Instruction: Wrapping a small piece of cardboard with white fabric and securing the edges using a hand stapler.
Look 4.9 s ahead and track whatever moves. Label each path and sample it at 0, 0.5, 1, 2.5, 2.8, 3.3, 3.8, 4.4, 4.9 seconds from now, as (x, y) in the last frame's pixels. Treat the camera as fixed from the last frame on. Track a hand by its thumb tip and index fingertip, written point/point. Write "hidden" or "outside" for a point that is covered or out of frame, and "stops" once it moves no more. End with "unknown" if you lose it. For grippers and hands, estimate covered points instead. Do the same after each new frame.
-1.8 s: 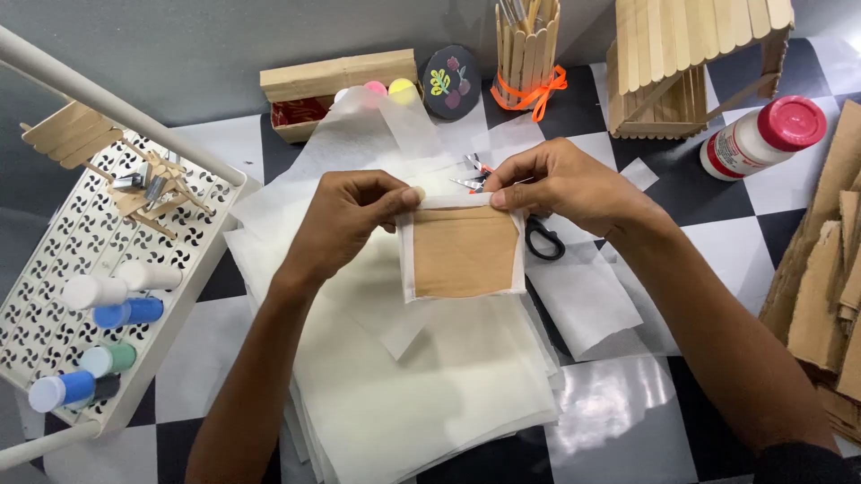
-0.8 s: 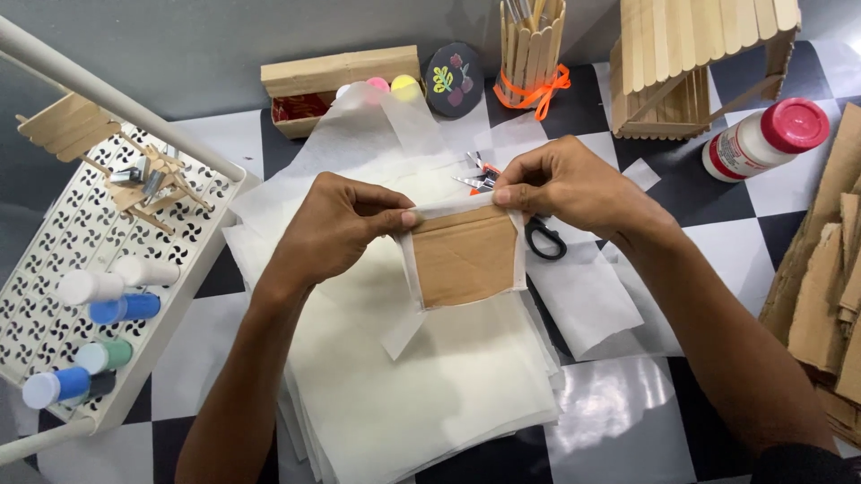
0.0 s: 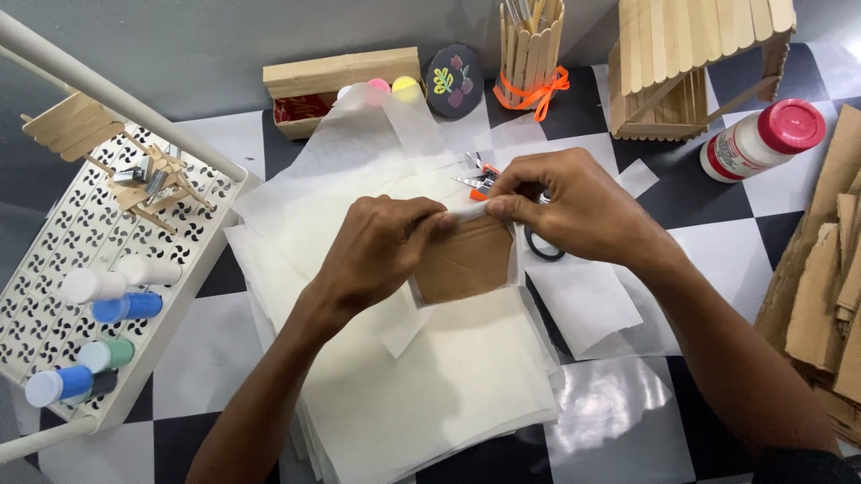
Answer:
small cardboard piece wrapped in white fabric: (464, 255) (468, 253) (468, 236) (445, 204) (474, 261) (488, 284) (439, 248) (454, 233) (435, 161)
orange and metal hand stapler: (484, 179) (484, 179) (484, 179) (484, 179) (484, 179) (484, 179) (501, 185) (509, 134) (520, 157)
left hand: (444, 219)/(452, 220) (461, 216)/(466, 209) (450, 225)/(458, 214) (399, 194)/(413, 208) (452, 228)/(458, 227) (459, 247)/(471, 247) (413, 216)/(416, 226) (429, 209)/(421, 222) (429, 194)/(433, 196)
right hand: (489, 205)/(489, 211) (479, 199)/(478, 215) (478, 202)/(469, 198) (482, 198)/(475, 144) (487, 199)/(478, 196) (480, 213)/(472, 216) (504, 206)/(506, 180) (509, 164)/(509, 136) (484, 174)/(493, 190)

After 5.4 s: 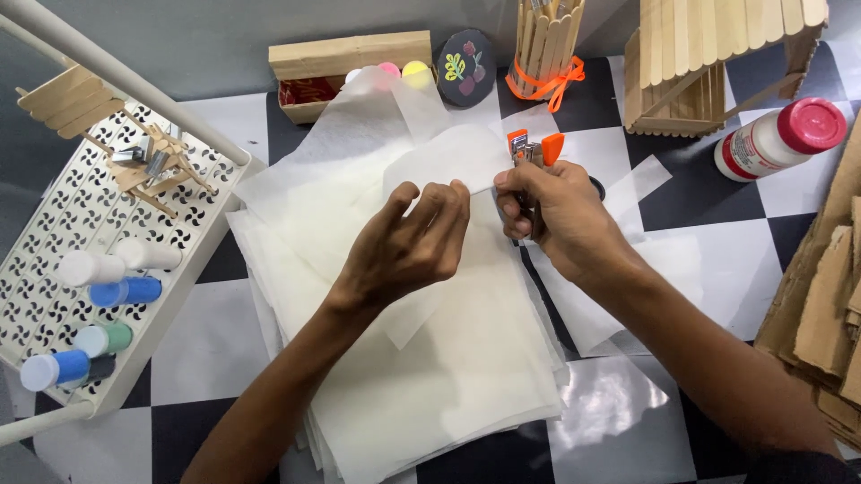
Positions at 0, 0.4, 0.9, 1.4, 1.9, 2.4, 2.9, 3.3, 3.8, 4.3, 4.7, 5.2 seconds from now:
small cardboard piece wrapped in white fabric: (444, 159) (459, 120) (429, 136) (426, 141) (382, 128) (378, 124) (393, 135) (400, 134) (412, 139) (417, 146) (422, 150) (411, 146)
orange and metal hand stapler: (533, 161) (562, 154) (550, 176) (550, 180) (534, 167) (472, 205) (477, 207) (476, 205) (476, 212) (483, 216) (487, 217) (487, 210)
left hand: (451, 201)/(461, 197) (491, 215)/(502, 225) (465, 187)/(476, 190) (462, 192)/(472, 192) (429, 182)/(441, 181) (434, 187)/(444, 193) (443, 189)/(450, 195) (441, 185)/(450, 194) (454, 181)/(457, 191) (452, 180)/(454, 201) (463, 184)/(464, 199) (448, 182)/(452, 194)
right hand: (494, 177)/(504, 191) (515, 160)/(519, 165) (500, 188)/(503, 189) (500, 196)/(508, 197) (501, 191)/(485, 177) (472, 215)/(448, 174) (467, 228)/(455, 165) (466, 218)/(457, 174) (473, 182)/(460, 192) (473, 178)/(460, 189) (476, 182)/(466, 188) (484, 165)/(462, 191)

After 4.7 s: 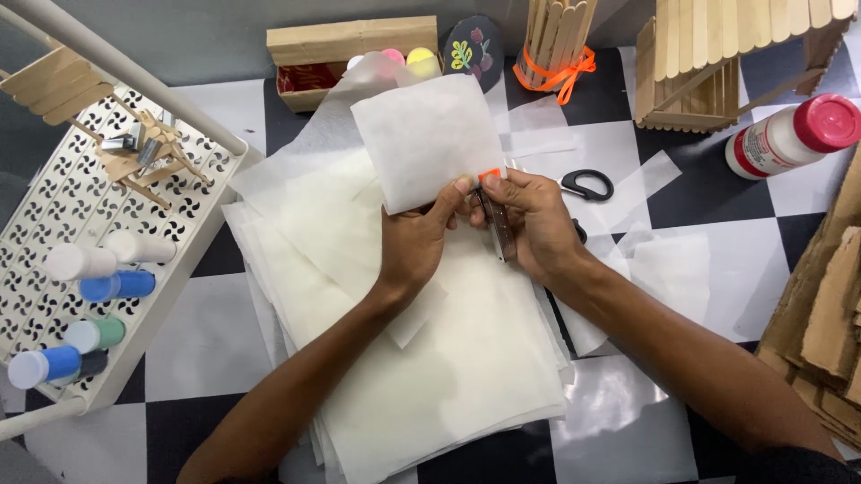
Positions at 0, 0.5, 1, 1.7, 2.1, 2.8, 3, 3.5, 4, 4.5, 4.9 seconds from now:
small cardboard piece wrapped in white fabric: (428, 141) (416, 137) (412, 128) (454, 112) (458, 105) (480, 110) (483, 111) (484, 122) (454, 86) (475, 105) (474, 116)
orange and metal hand stapler: (494, 212) (495, 206) (528, 182) (552, 168) (547, 170) (561, 162) (563, 157) (567, 153) (542, 183) stops
left hand: (470, 178)/(470, 194) (455, 176)/(458, 188) (446, 171)/(453, 178) (440, 160)/(447, 173) (414, 146)/(412, 148) (420, 145)/(408, 136) (431, 150)/(412, 134) (447, 174)/(423, 138) (433, 156)/(413, 130) (464, 182)/(444, 154) (473, 178)/(455, 163)
right hand: (483, 175)/(472, 181) (493, 158)/(468, 185) (505, 154)/(505, 141) (503, 154)/(539, 136) (501, 159)/(534, 136) (521, 150)/(538, 128) (528, 146)/(538, 120) (535, 148)/(538, 120) (511, 142)/(523, 123) (504, 158)/(524, 134) (509, 158)/(527, 133)

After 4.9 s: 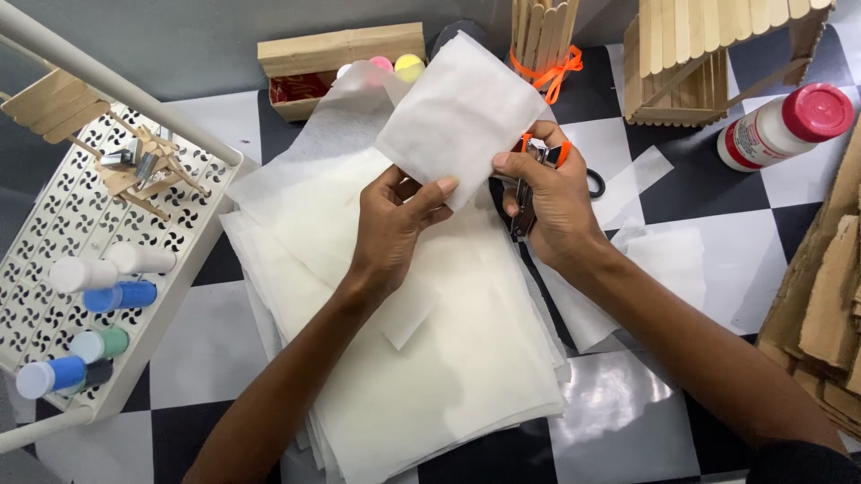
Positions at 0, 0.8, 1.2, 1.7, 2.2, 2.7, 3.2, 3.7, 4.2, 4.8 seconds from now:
small cardboard piece wrapped in white fabric: (460, 118) (450, 119) (460, 109) (466, 105) (429, 91) (440, 94) (448, 101) (450, 104) (452, 105) (460, 110)
orange and metal hand stapler: (529, 186) (514, 191) (519, 190) (521, 190) (482, 202) (480, 201) (480, 205) (481, 206) (480, 207) (483, 213)
left hand: (460, 179)/(444, 165) (449, 187)/(438, 175) (480, 195)/(445, 158) (474, 195)/(444, 168) (442, 173)/(416, 151) (444, 180)/(425, 154) (451, 187)/(431, 163) stops
right hand: (497, 159)/(515, 134) (469, 182)/(491, 152) (475, 180)/(498, 151) (477, 180)/(500, 150) (475, 177)/(449, 165) (465, 176)/(452, 179) (463, 177)/(457, 188) (465, 173)/(463, 189) (464, 180)/(462, 188) (468, 189)/(461, 192)

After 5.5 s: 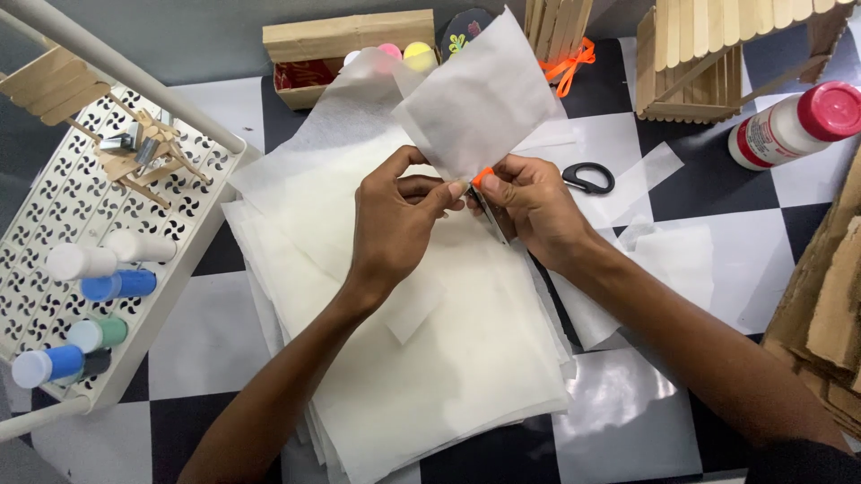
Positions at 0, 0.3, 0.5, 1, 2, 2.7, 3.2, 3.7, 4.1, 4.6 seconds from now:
small cardboard piece wrapped in white fabric: (478, 97) (473, 92) (472, 91) (463, 86) (473, 90) (486, 89) (484, 108) (466, 101) (442, 85) (469, 99)
orange and metal hand stapler: (492, 203) (494, 202) (494, 201) (491, 199) (488, 204) (489, 206) (491, 229) (485, 218) (485, 205) (526, 192)
left hand: (461, 186)/(448, 161) (458, 182)/(447, 161) (458, 177)/(450, 161) (451, 171)/(443, 158) (458, 172)/(459, 164) (455, 169)/(458, 161) (480, 185)/(469, 173) (446, 155)/(459, 173) (416, 148)/(432, 160) (448, 155)/(455, 164)
right hand: (478, 179)/(469, 178) (483, 170)/(469, 175) (486, 168)/(467, 176) (490, 166)/(462, 168) (475, 174)/(464, 176) (474, 178)/(471, 178) (469, 193)/(468, 192) (471, 184)/(450, 184) (492, 168)/(458, 164) (484, 171)/(497, 154)

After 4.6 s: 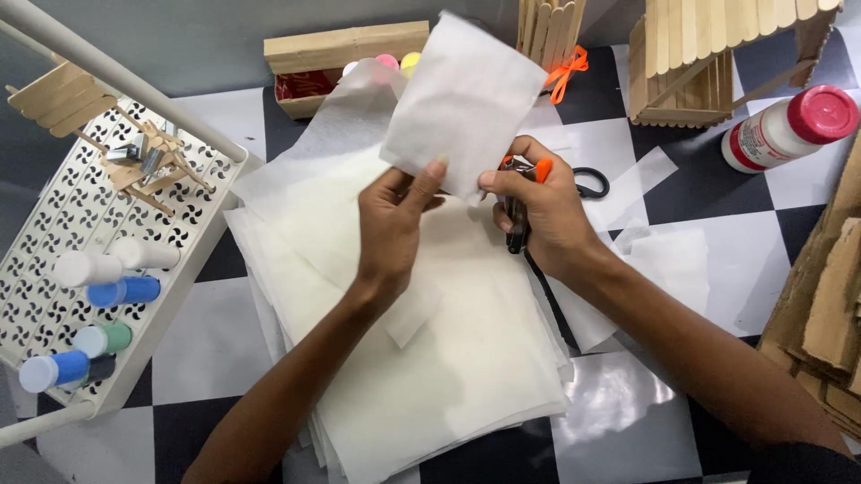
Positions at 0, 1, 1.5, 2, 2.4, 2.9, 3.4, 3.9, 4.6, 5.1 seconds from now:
small cardboard piece wrapped in white fabric: (463, 108) (445, 94) (467, 122) (480, 184) (478, 227) (481, 231) (475, 232) (470, 248) stops
orange and metal hand stapler: (519, 196) (491, 173) (490, 150) stops
left hand: (443, 162)/(451, 171) (411, 151)/(412, 136) (412, 174)/(418, 139) (387, 146)/(388, 113) (441, 166)/(451, 166) (435, 180)/(451, 179) (432, 188)/(447, 169) (427, 207)/(440, 194) (419, 209)/(443, 210) (423, 208)/(441, 213)
right hand: (479, 177)/(492, 160) (485, 188)/(492, 143) (568, 80)/(509, 112) (519, 164)/(504, 139) (493, 200)/(470, 185) (492, 175)/(478, 166) (492, 184)/(475, 172) (482, 199)/(470, 200) (473, 209)/(474, 209) (477, 204)/(479, 208)

